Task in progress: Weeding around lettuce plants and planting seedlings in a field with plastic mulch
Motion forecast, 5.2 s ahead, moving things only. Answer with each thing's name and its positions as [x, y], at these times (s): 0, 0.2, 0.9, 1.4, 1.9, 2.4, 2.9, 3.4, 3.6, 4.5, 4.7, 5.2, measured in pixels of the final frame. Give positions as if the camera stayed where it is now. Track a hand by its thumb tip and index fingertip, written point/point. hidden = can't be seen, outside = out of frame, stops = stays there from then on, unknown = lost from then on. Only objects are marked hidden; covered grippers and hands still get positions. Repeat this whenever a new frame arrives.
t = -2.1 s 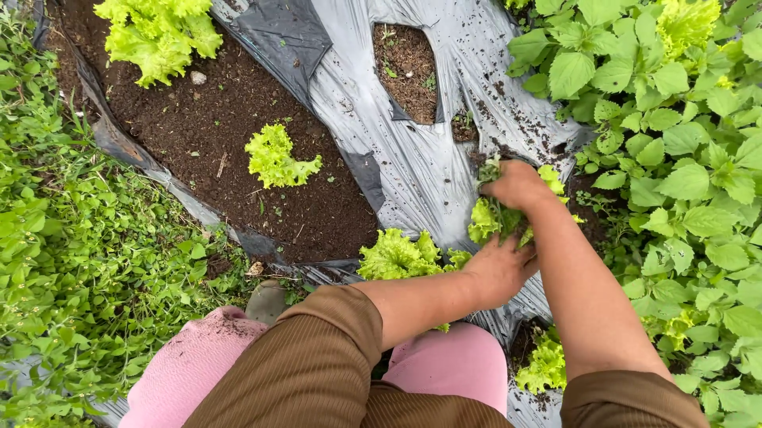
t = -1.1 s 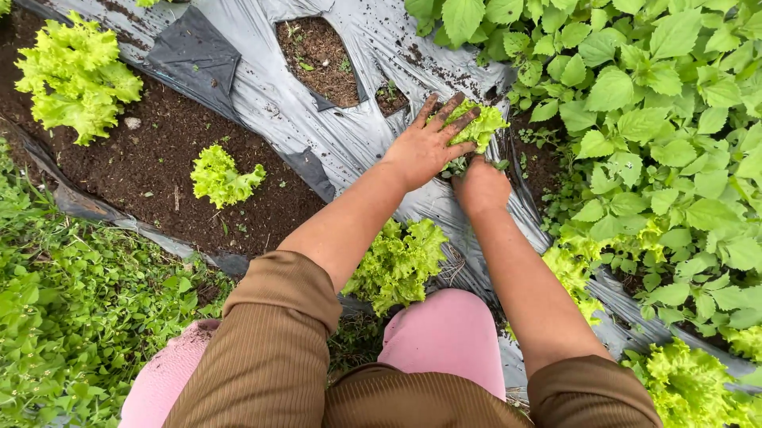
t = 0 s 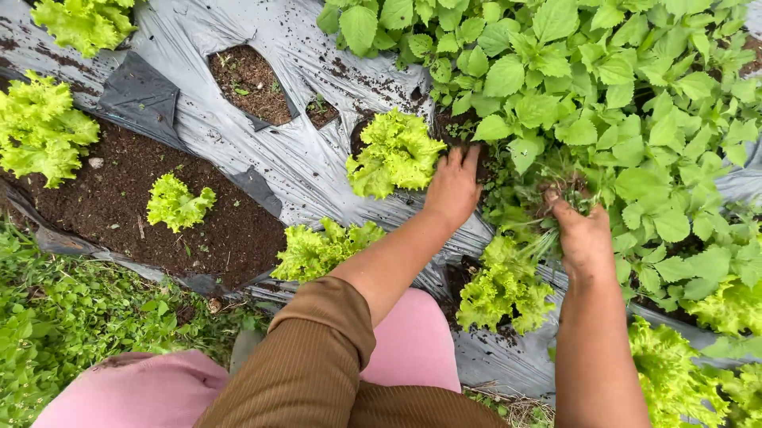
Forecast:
bunch of small weeds with muddy roots: [560, 204] [533, 241] [490, 228] [526, 167] [535, 148] [505, 162] [501, 163] [497, 164] [516, 208] outside outside [556, 339]
bunch of tall broadleaf weeds with a soil clod: hidden hidden hidden hidden [436, 65] [491, 63] [579, 86] [538, 66] [485, 51] [507, 153] [491, 236] [507, 339]
left hand: [477, 187]/[476, 148] [498, 196]/[491, 167] [493, 169]/[494, 151] [484, 188]/[487, 154] [446, 98]/[425, 97] [489, 102]/[485, 96] [535, 107]/[548, 101] [512, 97]/[520, 73] [479, 101]/[479, 71] [484, 193]/[489, 163] [481, 289]/[476, 264] [513, 347]/[500, 323]
right hand: [546, 197]/[589, 214] [523, 240]/[552, 246] [475, 227]/[490, 226] [497, 175]/[514, 159] [517, 160]/[526, 152] [490, 179]/[506, 165] [493, 180]/[503, 182] [490, 166]/[498, 168] [484, 163]/[491, 164] outside outside [566, 360]/[569, 339]

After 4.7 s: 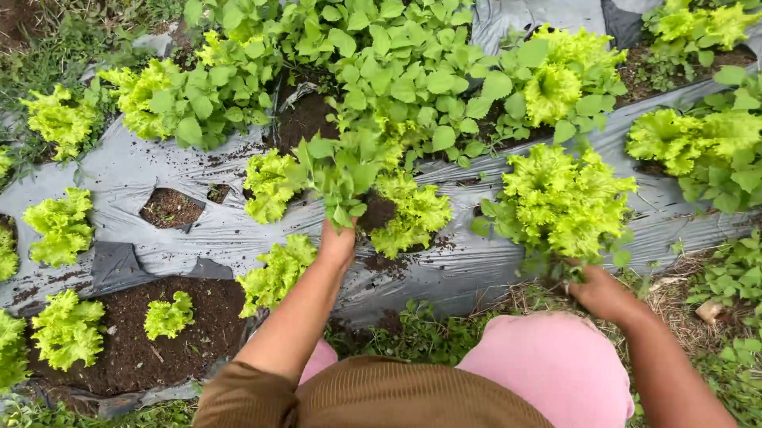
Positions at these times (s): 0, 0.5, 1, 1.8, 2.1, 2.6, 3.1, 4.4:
bunch of small weeds with muddy roots: [560, 271] [486, 223] [566, 161] [647, 215] [676, 234] [664, 236] [653, 237] hidden
bunch of tall broadleaf weeds with a soil clod: [341, 181] [443, 246] [446, 247] [474, 232] [466, 237] [465, 239] [464, 235] [638, 289]
left hand: [362, 218]/[356, 207] [443, 248]/[430, 240] [438, 242]/[425, 237] [483, 248]/[469, 239] [476, 258]/[462, 250] [484, 260]/[467, 251] [485, 266]/[470, 255] [572, 278]/[596, 257]
right hand: [567, 285]/[568, 268] [503, 231]/[498, 216] [564, 171]/[558, 175] [616, 255]/[612, 253] [643, 246]/[648, 237] [552, 233]/[546, 221] [649, 258]/[664, 246] [679, 318]/[686, 320]

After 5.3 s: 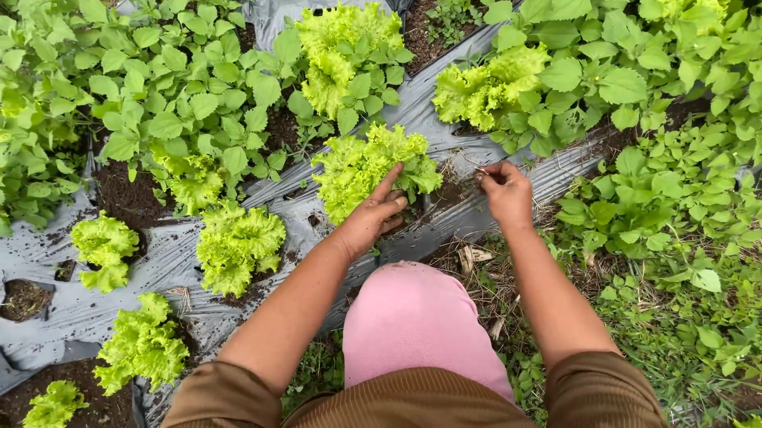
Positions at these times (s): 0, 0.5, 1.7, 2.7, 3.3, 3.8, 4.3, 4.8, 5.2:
small tuft of thin roots and soil: [481, 171] hidden [446, 171] [460, 174] [466, 164] [462, 170] [489, 160] [514, 171] [478, 187]
left hand: [407, 203]/[398, 166] [401, 195]/[394, 162] [376, 209]/[393, 185] stops
right hand: [476, 180]/[480, 174] [399, 224]/[413, 205] [439, 200]/[432, 180] [420, 219]/[416, 212] [469, 177]/[472, 171] [468, 191]/[474, 176] [480, 163]/[492, 157] [505, 170]/[517, 161] [482, 193]/[484, 185]

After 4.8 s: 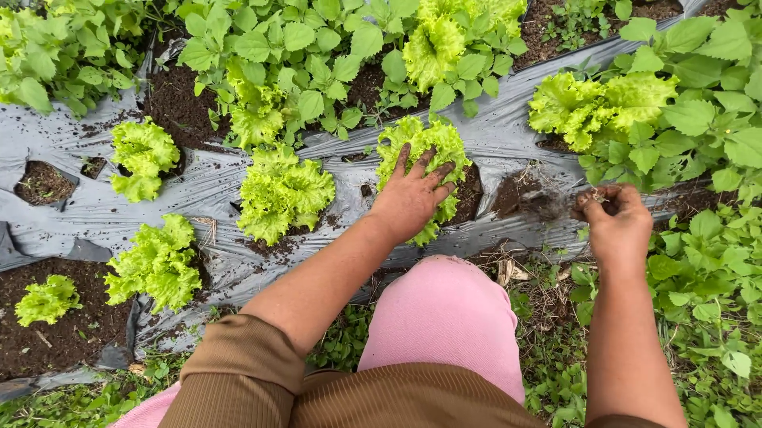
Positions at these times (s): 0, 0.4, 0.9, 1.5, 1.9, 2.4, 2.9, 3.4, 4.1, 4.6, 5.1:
small tuft of thin roots and soil: [589, 201] [540, 205] [601, 318] hidden hidden hidden hidden hidden hidden hidden hidden
left hand: [432, 202]/[454, 184] [430, 201]/[453, 182] [430, 203]/[456, 183] [396, 203]/[392, 167] [372, 236]/[372, 200] [368, 239]/[368, 197] [384, 238]/[384, 199] [387, 239]/[387, 200] [308, 220]/[305, 184] [268, 200]/[233, 168] [275, 196]/[234, 166]
right hand: [579, 197]/[594, 191] [540, 212]/[545, 205] [597, 296]/[595, 278] [510, 215]/[517, 211] [374, 253]/[380, 249] [424, 192]/[422, 174] [449, 185]/[463, 175] [452, 154]/[462, 148] [362, 215]/[372, 203] [393, 104]/[407, 92] [358, 138]/[369, 112]

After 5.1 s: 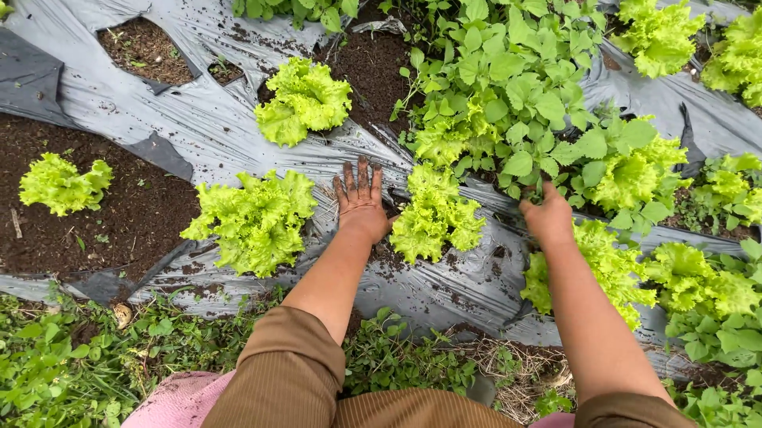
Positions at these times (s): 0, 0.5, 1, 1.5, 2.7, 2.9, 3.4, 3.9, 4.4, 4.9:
small bunch of leafy weed sprigs: hidden hidden hidden hidden [381, 120] [371, 102] [405, 108] [399, 72] [422, 84] [396, 96]
left hand: [401, 220]/[376, 171] [403, 183]/[399, 176] [490, 184]/[489, 181] [509, 166]/[505, 166] [381, 141]/[373, 142] [375, 127]/[372, 132] [398, 130]/[396, 123] [382, 90]/[384, 84] [409, 112]/[406, 84] [397, 116]/[394, 119]
right hand: [514, 214]/[529, 197] [530, 187]/[544, 185] [531, 191]/[532, 186] [529, 183]/[530, 180] [435, 155]/[460, 159] [442, 163]/[469, 166] [442, 168]/[460, 172] [402, 151]/[430, 170] [447, 136]/[452, 146] [443, 160]/[447, 165]

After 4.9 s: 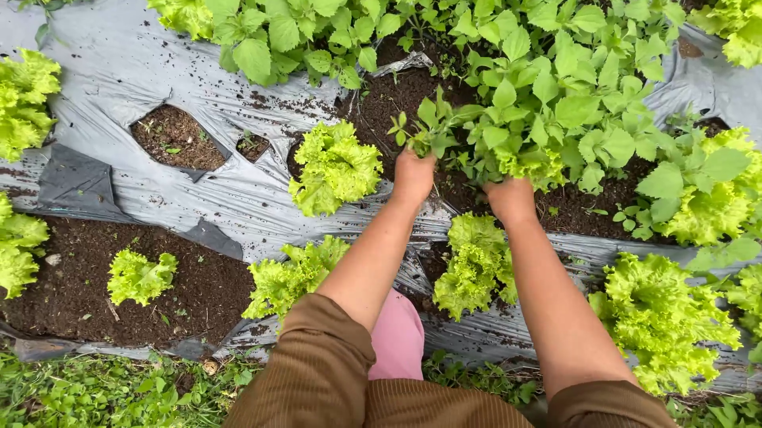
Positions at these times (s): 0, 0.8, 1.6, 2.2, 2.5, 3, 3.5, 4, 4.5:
small bunch of leafy weed sprigs: [429, 128] [422, 135] [445, 135] [401, 116] [409, 119] [400, 115] stops
bunch of long-stemmed leafy weeds: hidden hidden hidden [505, 99] [505, 99] [508, 68] [514, 35] [454, 26] [504, 5]
left hand: [433, 151]/[430, 151] [426, 158]/[413, 152] [452, 153]/[441, 146] [417, 139]/[401, 130] [424, 137]/[409, 126] [417, 138]/[400, 127] [418, 136]/[400, 128] [417, 132]/[399, 124] [419, 134]/[405, 128]
right hand: [487, 196]/[492, 199] [459, 186]/[472, 176] [450, 165]/[468, 172] [472, 154]/[490, 149] [467, 124]/[505, 140] [499, 110]/[522, 125] [513, 102]/[512, 109] [452, 79]/[476, 80] [510, 64]/[512, 69]

